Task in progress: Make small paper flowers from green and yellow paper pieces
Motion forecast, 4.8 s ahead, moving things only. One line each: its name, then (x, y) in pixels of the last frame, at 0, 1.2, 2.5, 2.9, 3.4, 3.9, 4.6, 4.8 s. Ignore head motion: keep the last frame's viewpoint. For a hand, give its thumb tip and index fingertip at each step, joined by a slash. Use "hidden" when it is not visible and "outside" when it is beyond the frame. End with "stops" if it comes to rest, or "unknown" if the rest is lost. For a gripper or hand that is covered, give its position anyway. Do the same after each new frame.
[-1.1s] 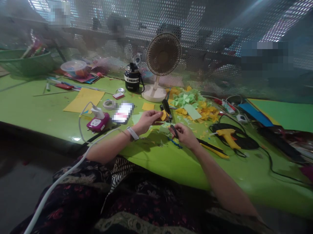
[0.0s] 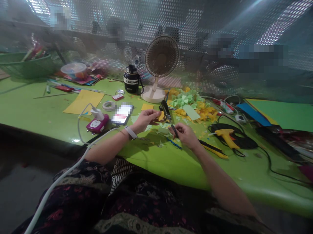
black-handled scissors: (174, 129) (186, 125) stops
small yellow paper piece: (161, 116) (162, 117) (164, 117) (165, 128) (163, 132) stops
left hand: (162, 112)/(159, 115) (164, 121)/(165, 110) (160, 117)/(159, 113) (162, 127)/(162, 125) (168, 123)/(165, 127) (168, 122)/(163, 126) (171, 129)/(171, 131) (171, 129)/(172, 132)
right hand: (167, 129)/(174, 132) (185, 127)/(188, 128) (164, 131)/(167, 130) (172, 123)/(176, 125) (168, 126)/(172, 122) (170, 130)/(167, 126) (171, 126)/(172, 125) (171, 126)/(172, 125)

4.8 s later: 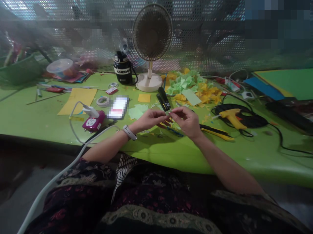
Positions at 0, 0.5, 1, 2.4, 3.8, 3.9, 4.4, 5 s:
black-handled scissors: (185, 108) (185, 108) (185, 108) (188, 109) (175, 115) (174, 116) (172, 118) (171, 118)
small light green paper piece: (168, 113) (167, 114) (168, 116) (167, 112) (159, 100) (159, 100) (160, 101) (161, 103)
left hand: (170, 118)/(171, 120) (169, 118)/(172, 120) (170, 121)/(170, 124) (169, 114)/(164, 116) (160, 102)/(158, 104) stops
right hand: (169, 114)/(171, 113) (169, 114)/(171, 114) (168, 115)/(173, 119) (180, 110)/(183, 112) (169, 121)/(176, 117) (168, 121)/(175, 118) (165, 122)/(171, 120) (164, 122)/(172, 120)

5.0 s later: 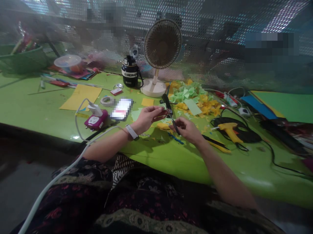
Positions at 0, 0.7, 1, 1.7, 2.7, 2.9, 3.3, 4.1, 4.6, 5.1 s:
black-handled scissors: (175, 125) (175, 125) (175, 124) (176, 125) (177, 124) (177, 125) (177, 124) (176, 124) (177, 125) (181, 120)
right hand: (167, 128)/(174, 127) (167, 127)/(175, 127) (168, 127)/(176, 127) (168, 127)/(176, 128) (169, 126)/(174, 127) (169, 126)/(174, 127) (170, 125)/(174, 127) (169, 126)/(176, 128) (170, 126)/(176, 128) (174, 121)/(181, 124)

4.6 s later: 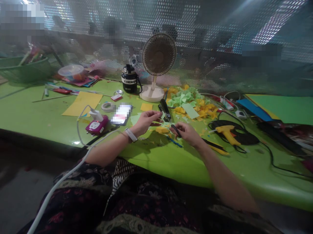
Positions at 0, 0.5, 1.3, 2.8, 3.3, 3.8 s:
black-handled scissors: (175, 129) (178, 124) (188, 122) hidden (191, 125) (191, 125)
small yellow paper piece: (162, 130) (162, 130) (162, 130) (162, 130) (161, 130) (167, 122)
small light green paper piece: (163, 116) (162, 115) (162, 118) (170, 119) (168, 125) (170, 124)
left hand: (163, 113)/(160, 115) (162, 112)/(160, 114) (160, 115)/(164, 113) (165, 120)/(166, 119) (161, 129)/(158, 128) (165, 125)/(164, 119)
right hand: (168, 130)/(174, 132) (172, 125)/(179, 128) (186, 123)/(190, 125) (171, 120)/(171, 123) (167, 123)/(168, 126) (168, 123)/(171, 126)

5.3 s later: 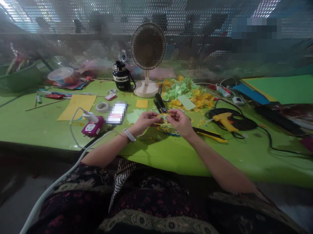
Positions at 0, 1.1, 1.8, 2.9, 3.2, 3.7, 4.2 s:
small yellow paper piece: (163, 116) (163, 116) (163, 117) (175, 106) (185, 101) (169, 132) (167, 129)
small light green paper piece: (165, 118) (165, 118) (164, 119) (177, 108) (188, 101) (172, 131) (169, 128)
black stapler: (160, 103) (160, 103) (160, 103) (161, 105) (162, 98) (157, 124) (159, 127)
left hand: (163, 118)/(160, 118) (163, 119)/(160, 118) (163, 119)/(160, 119) (168, 104)/(160, 99) (163, 101)/(162, 93) (154, 127)/(160, 119) (153, 130)/(157, 125)
right hand: (165, 117)/(167, 112) (163, 119)/(166, 119) (162, 120)/(166, 120) (176, 108)/(180, 109) (187, 103)/(190, 104) (172, 130)/(175, 128) (167, 128)/(172, 126)

